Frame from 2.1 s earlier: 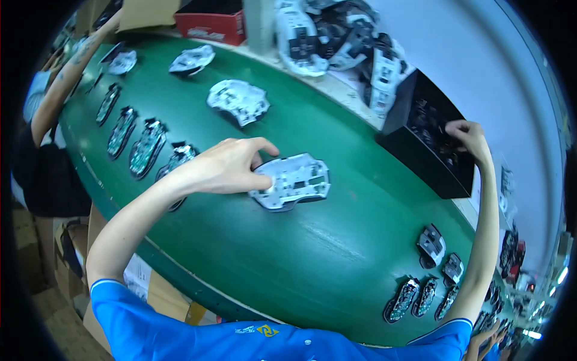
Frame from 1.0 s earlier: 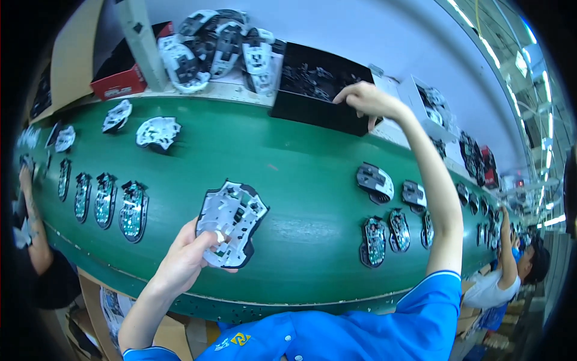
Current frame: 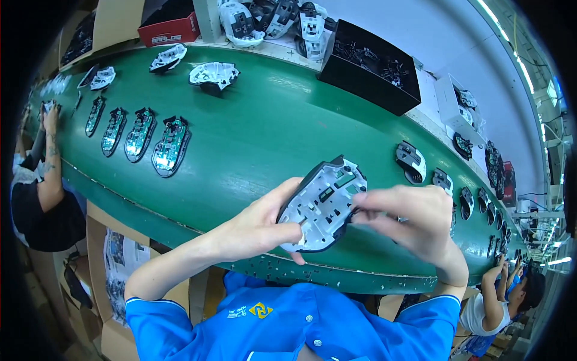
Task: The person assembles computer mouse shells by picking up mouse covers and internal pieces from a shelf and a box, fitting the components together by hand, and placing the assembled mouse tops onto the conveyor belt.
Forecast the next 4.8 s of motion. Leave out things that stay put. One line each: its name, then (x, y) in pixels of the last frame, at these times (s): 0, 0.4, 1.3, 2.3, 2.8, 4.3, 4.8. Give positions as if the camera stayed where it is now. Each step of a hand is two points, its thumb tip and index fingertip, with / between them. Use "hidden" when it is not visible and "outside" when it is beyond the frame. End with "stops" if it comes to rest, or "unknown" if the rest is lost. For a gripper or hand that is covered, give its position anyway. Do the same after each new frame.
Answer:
white and black mouse top shell: (323, 205) (325, 217) (316, 203) (337, 192) (332, 183) (371, 168) (371, 168)
white and black mouse top shell: (214, 75) (214, 75) (214, 75) (214, 75) (214, 75) (240, 102) (242, 145)
small black plastic insert: (357, 211) (322, 217) (314, 185) (328, 181) (316, 174) hidden hidden
left hand: (304, 234)/(318, 184) (303, 245)/(322, 194) (305, 197)/(314, 176) (299, 215)/(302, 164) (287, 191)/(293, 155) (223, 94)/(236, 97) (233, 158)/(257, 142)
right hand: (364, 218)/(357, 200) (337, 227)/(340, 213) (339, 208)/(327, 184) (322, 205)/(355, 141) (306, 193)/(345, 143) (382, 57)/(383, 57) (357, 96)/(353, 86)

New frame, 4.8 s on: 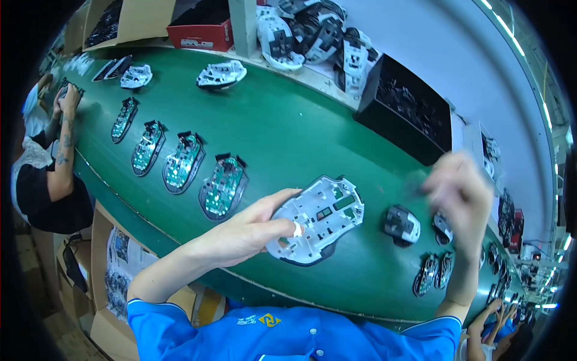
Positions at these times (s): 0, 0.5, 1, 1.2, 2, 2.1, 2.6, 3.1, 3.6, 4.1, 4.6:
white and black mouse top shell: (316, 220) (328, 290) (337, 277) (336, 275) (325, 275) (331, 269) (329, 268) (329, 269) (333, 269) (380, 177) (389, 202)
white and black mouse top shell: (221, 74) (221, 74) (221, 74) (221, 74) (221, 74) (221, 74) (221, 74) (221, 74) (221, 74) (221, 74) (237, 83)
small black plastic insert: (416, 185) (335, 282) (338, 272) (336, 269) (334, 263) (334, 262) (332, 258) (332, 257) hidden hidden hidden
left hand: (304, 230)/(318, 204) (310, 300)/(336, 254) (319, 293)/(337, 238) (308, 295)/(337, 238) (307, 289)/(332, 232) (314, 283)/(338, 231) (317, 261)/(333, 237) (305, 262)/(326, 229) (306, 275)/(317, 234) (187, 93)/(183, 70) (227, 87)/(228, 66)
right hand: (425, 190)/(424, 180) (363, 300)/(351, 287) (360, 298)/(363, 299) (357, 296)/(363, 296) (357, 298)/(342, 275) (358, 290)/(349, 268) (334, 273)/(354, 228) (322, 271)/(374, 230) (326, 274)/(374, 230) (393, 191)/(375, 167) (413, 111)/(402, 99)

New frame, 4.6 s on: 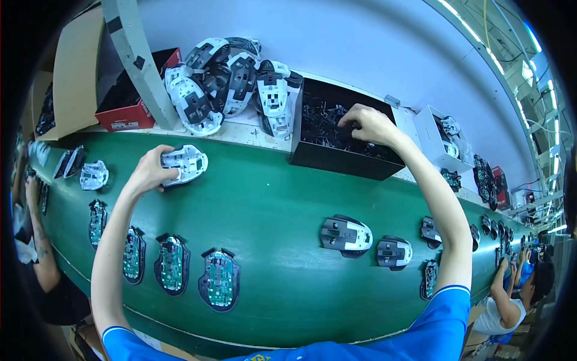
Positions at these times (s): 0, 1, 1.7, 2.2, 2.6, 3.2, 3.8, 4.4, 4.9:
white and black mouse top shell: (183, 165) (273, 269) (300, 309) (296, 306) (286, 294) (308, 313) (304, 306) (308, 293) (294, 289)
small black plastic insert: hidden (336, 256) (295, 338) (316, 317) (336, 330) (302, 334) (298, 332) hidden hidden
left hand: (175, 172)/(169, 147) (259, 300)/(253, 262) (273, 350)/(276, 300) (270, 333)/(280, 312) (267, 311)/(282, 289) (285, 359)/(298, 321) (286, 333)/(291, 304) (279, 331)/(275, 305) (260, 323)/(255, 304)
right hand: (356, 134)/(342, 125) (331, 268)/(325, 251) (335, 344)/(322, 339) (331, 329)/(330, 315) (343, 329)/(337, 325) (332, 338)/(320, 336) (329, 340)/(315, 333) (294, 340)/(297, 301) (281, 326)/(276, 300)

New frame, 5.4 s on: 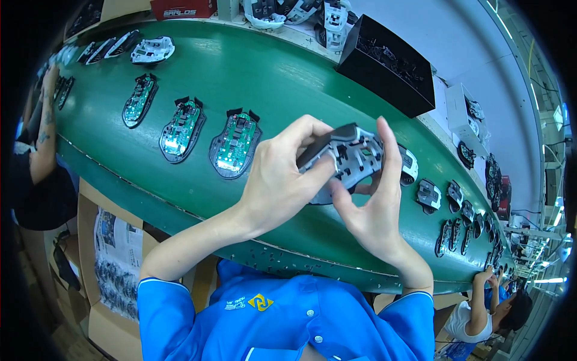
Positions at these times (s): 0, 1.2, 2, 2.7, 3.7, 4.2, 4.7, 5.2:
white and black mouse top shell: (341, 162) (347, 162) (356, 174) stops
white and black mouse top shell: (152, 50) (152, 50) (161, 49) (226, 71) (296, 132) (296, 118) (238, 111) (249, 145)
small black plastic insert: hidden hidden hidden hidden (338, 128) (264, 177) (218, 210) (309, 196)
left hand: (328, 158)/(330, 139) (322, 171)/(321, 138) (153, 50)/(148, 51) (216, 56)/(242, 61) (280, 157)/(283, 105) (285, 140)/(288, 101) (216, 138)/(221, 96) (216, 173)/(238, 111)
right hand: (332, 185)/(380, 121) (333, 175)/(370, 127) (416, 60)/(412, 54) (379, 61)/(377, 54) (334, 107)/(339, 98) (310, 199)/(307, 188) (230, 211)/(228, 190) (329, 206)/(332, 190)

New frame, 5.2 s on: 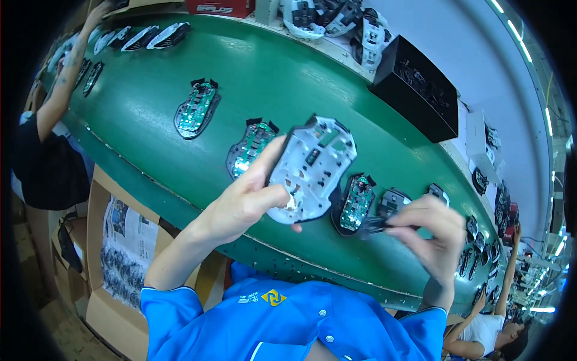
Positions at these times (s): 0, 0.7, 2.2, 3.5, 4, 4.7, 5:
white and black mouse top shell: (309, 170) (348, 232) (355, 193) (374, 175) (406, 163) stops
white and black mouse top shell: (141, 38) (141, 38) (141, 38) (141, 38) (141, 38) (273, 62) (294, 82)
white and black mouse top shell: (169, 35) (169, 35) (169, 35) (169, 35) (169, 35) (284, 93) (315, 118)
small black plastic insert: (373, 226) (347, 234) (358, 183) hidden hidden hidden hidden
left hand: (289, 198)/(306, 136) (329, 246)/(350, 200) (343, 186)/(349, 166) (329, 210)/(338, 137) (141, 36)/(134, 32) (272, 92)/(274, 52) (264, 57)/(249, 40)
right hand: (387, 234)/(393, 221) (380, 250)/(375, 238) (344, 215)/(395, 153) (377, 182)/(395, 129) (406, 191)/(403, 162) (407, 88)/(404, 80) (415, 91)/(415, 88)

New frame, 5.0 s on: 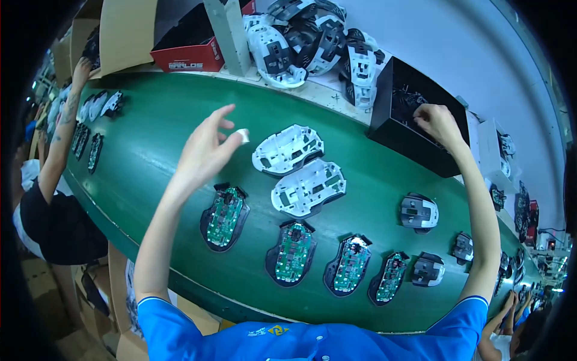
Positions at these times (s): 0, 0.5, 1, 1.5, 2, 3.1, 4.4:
white and black mouse top shell: (288, 150) (285, 146) (369, 284) (380, 296) (376, 291) (381, 297) (401, 213)
white and black mouse top shell: (309, 187) (309, 187) (309, 187) (309, 187) (309, 187) (309, 187) (280, 147)
small black plastic insert: hidden hidden (376, 304) (379, 302) (381, 289) (382, 295) hidden
left hand: (248, 131)/(230, 107) (276, 146)/(274, 150) (341, 307)/(363, 263) (363, 335)/(367, 266) (365, 296)/(363, 254) (355, 311)/(367, 276) (275, 154)/(275, 147)
right hand: (419, 120)/(419, 116) (443, 110)/(435, 101) (397, 313)/(388, 307) (392, 311)/(393, 305) (392, 303)/(384, 298) (369, 306)/(416, 275) (436, 122)/(433, 111)

